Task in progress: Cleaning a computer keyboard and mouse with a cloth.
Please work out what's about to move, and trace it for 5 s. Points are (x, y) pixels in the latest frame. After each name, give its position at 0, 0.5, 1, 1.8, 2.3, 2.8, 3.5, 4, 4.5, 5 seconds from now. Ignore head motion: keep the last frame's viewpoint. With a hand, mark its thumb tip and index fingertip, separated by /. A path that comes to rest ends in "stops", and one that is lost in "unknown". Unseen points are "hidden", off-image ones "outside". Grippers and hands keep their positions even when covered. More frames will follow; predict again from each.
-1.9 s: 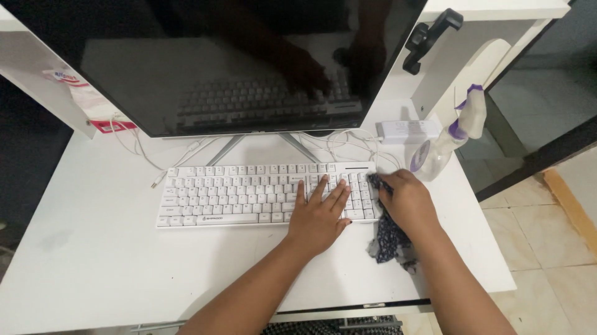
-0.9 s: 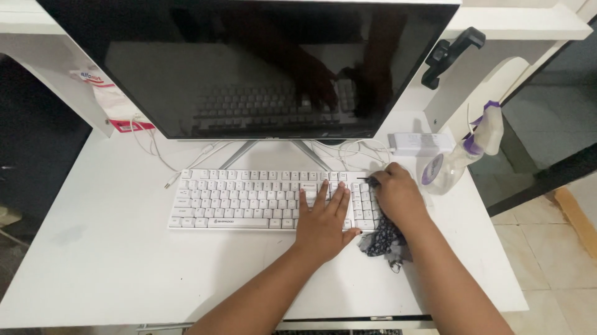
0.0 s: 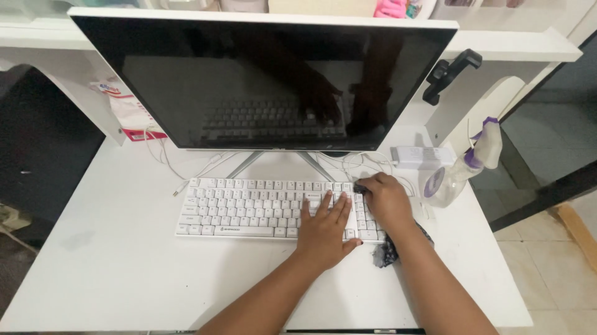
dark floral patterned cloth: (389, 246) (389, 250) (389, 249) (414, 251) (403, 247) (391, 247) (380, 232) (377, 228) (383, 238) (359, 263)
left hand: (359, 242)/(348, 201) (350, 244)/(332, 196) (346, 246)/(330, 196) (341, 252)/(326, 193) (320, 252)/(310, 192) stops
right hand: (369, 193)/(361, 182) (371, 194)/(367, 185) (377, 196)/(368, 184) (358, 231)/(348, 219) (345, 226)/(336, 220) (330, 234)/(326, 223) (330, 209)/(324, 200) (330, 202)/(325, 192) (337, 232)/(330, 220) (342, 233)/(333, 224)

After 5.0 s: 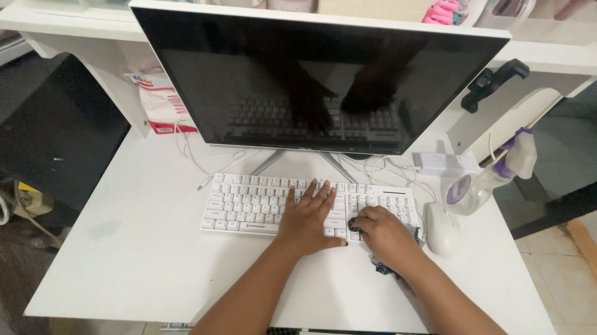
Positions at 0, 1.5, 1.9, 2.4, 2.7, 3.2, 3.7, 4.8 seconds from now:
dark floral patterned cloth: (384, 264) (398, 256) (398, 256) (398, 256) (398, 256) (384, 233) (368, 243) (362, 245)
white wired computer mouse: (441, 229) (436, 217) (436, 219) (408, 197) (360, 196) (346, 205) stops
left hand: (345, 248)/(332, 191) (393, 210)/(404, 180) (421, 219)/(425, 199) (394, 190)/(380, 167) (359, 190)/(348, 169) (349, 201)/(345, 186) (328, 192)/(343, 183) (335, 189)/(350, 178)
right hand: (365, 234)/(355, 224) (425, 232)/(436, 207) (423, 234)/(436, 204) (414, 208)/(417, 181) (388, 194)/(383, 177) (388, 203)/(391, 184) (359, 216)/(354, 198) (360, 218)/(353, 197)

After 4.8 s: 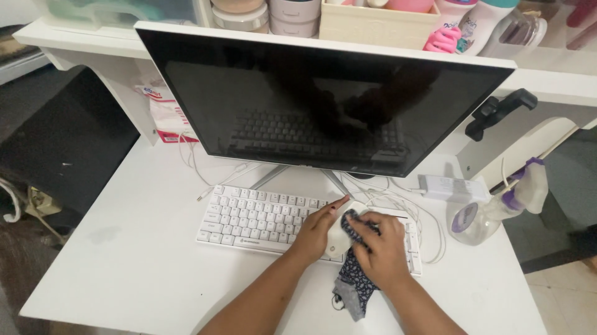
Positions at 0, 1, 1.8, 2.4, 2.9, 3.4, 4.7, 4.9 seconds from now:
dark floral patterned cloth: (354, 270) (354, 277) (355, 269) (347, 280) (351, 285) (348, 288) (349, 278) (349, 281)
left hand: (333, 209)/(349, 199) (326, 204)/(350, 201) (324, 204)/(347, 204) (318, 200)/(348, 203) (313, 198)/(346, 200) (315, 199)/(347, 203) (325, 206)/(348, 209) (320, 203)/(347, 206)
right hand: (357, 241)/(350, 219) (357, 248)/(348, 228) (356, 234)/(350, 210) (343, 253)/(335, 230) (354, 257)/(345, 235) (346, 255)/(335, 243) (355, 243)/(347, 224) (355, 247)/(343, 229)

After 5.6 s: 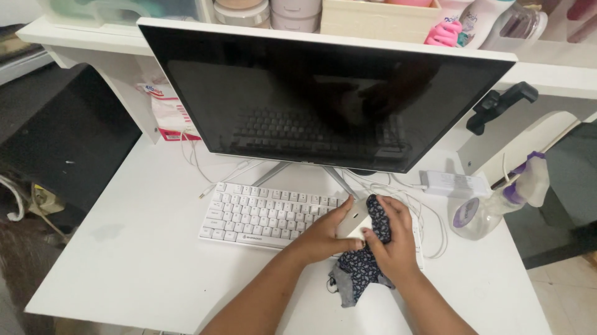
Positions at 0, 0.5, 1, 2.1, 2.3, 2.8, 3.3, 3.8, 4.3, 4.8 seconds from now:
dark floral patterned cloth: (362, 260) (351, 263) (351, 266) (362, 261) (354, 268) (362, 262) (362, 264) (357, 268) (363, 261) (360, 264)
white wired computer mouse: (354, 221) (347, 216) (344, 218) (347, 228) (342, 227) (346, 226) (344, 220) (344, 219) (350, 226) (347, 229)
left hand: (362, 246)/(351, 196) (338, 212)/(349, 213) (333, 203)/(351, 209) (334, 199)/(356, 213) (327, 198)/(352, 211) (325, 197)/(354, 211) (333, 204)/(355, 209) (331, 203)/(352, 211) (339, 210)/(356, 216) (340, 209)/(357, 217)
right hand: (366, 230)/(378, 198) (361, 244)/(351, 223) (350, 245)/(345, 222) (369, 221)/(366, 201) (349, 236)/(350, 214) (368, 224)/(367, 205) (369, 229)/(366, 210) (363, 237)/(357, 220) (378, 219)/(373, 203) (370, 224)/(363, 207)

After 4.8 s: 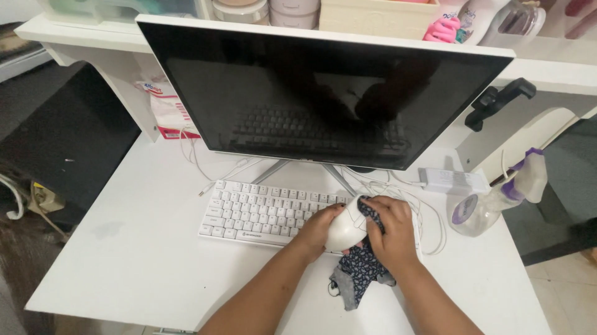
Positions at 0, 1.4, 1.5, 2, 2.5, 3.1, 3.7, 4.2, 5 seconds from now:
dark floral patterned cloth: (360, 261) (347, 274) (348, 273) (349, 270) (356, 265) (352, 261) (349, 264) (355, 260) (350, 265)
white wired computer mouse: (347, 225) (343, 209) (342, 212) (343, 214) (339, 217) (337, 214) (338, 214) (344, 222) (340, 216)
left hand: (340, 206)/(357, 214) (326, 198)/(341, 203) (326, 199)/(344, 204) (331, 201)/(348, 200) (328, 199)/(347, 202) (329, 198)/(346, 201) (327, 201)/(345, 197) (333, 199)/(355, 204) (325, 193)/(348, 201)
right hand: (369, 221)/(363, 203) (346, 249)/(330, 233) (352, 243)/(338, 225) (350, 235)/(342, 214) (355, 222)/(344, 203) (349, 221)/(347, 206) (348, 229)/(343, 214) (365, 214)/(359, 196) (359, 227)/(350, 213)

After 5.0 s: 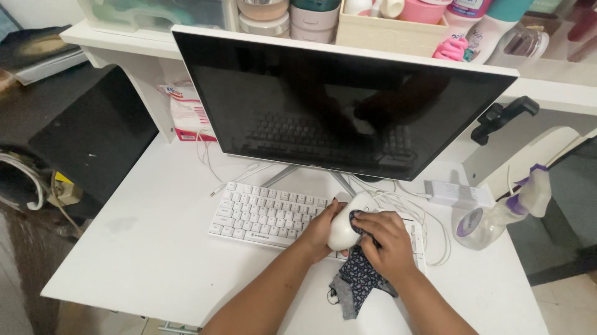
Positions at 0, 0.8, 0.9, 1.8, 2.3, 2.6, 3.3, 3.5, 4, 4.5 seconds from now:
right hand: (367, 233)/(359, 219) (367, 234)/(362, 218) (365, 235)/(359, 219) (369, 229)/(359, 215) (378, 221)/(369, 207) (367, 234)/(356, 221) (372, 225)/(366, 212) (377, 222)/(370, 208) (378, 222)/(369, 206) (375, 225)/(368, 211)

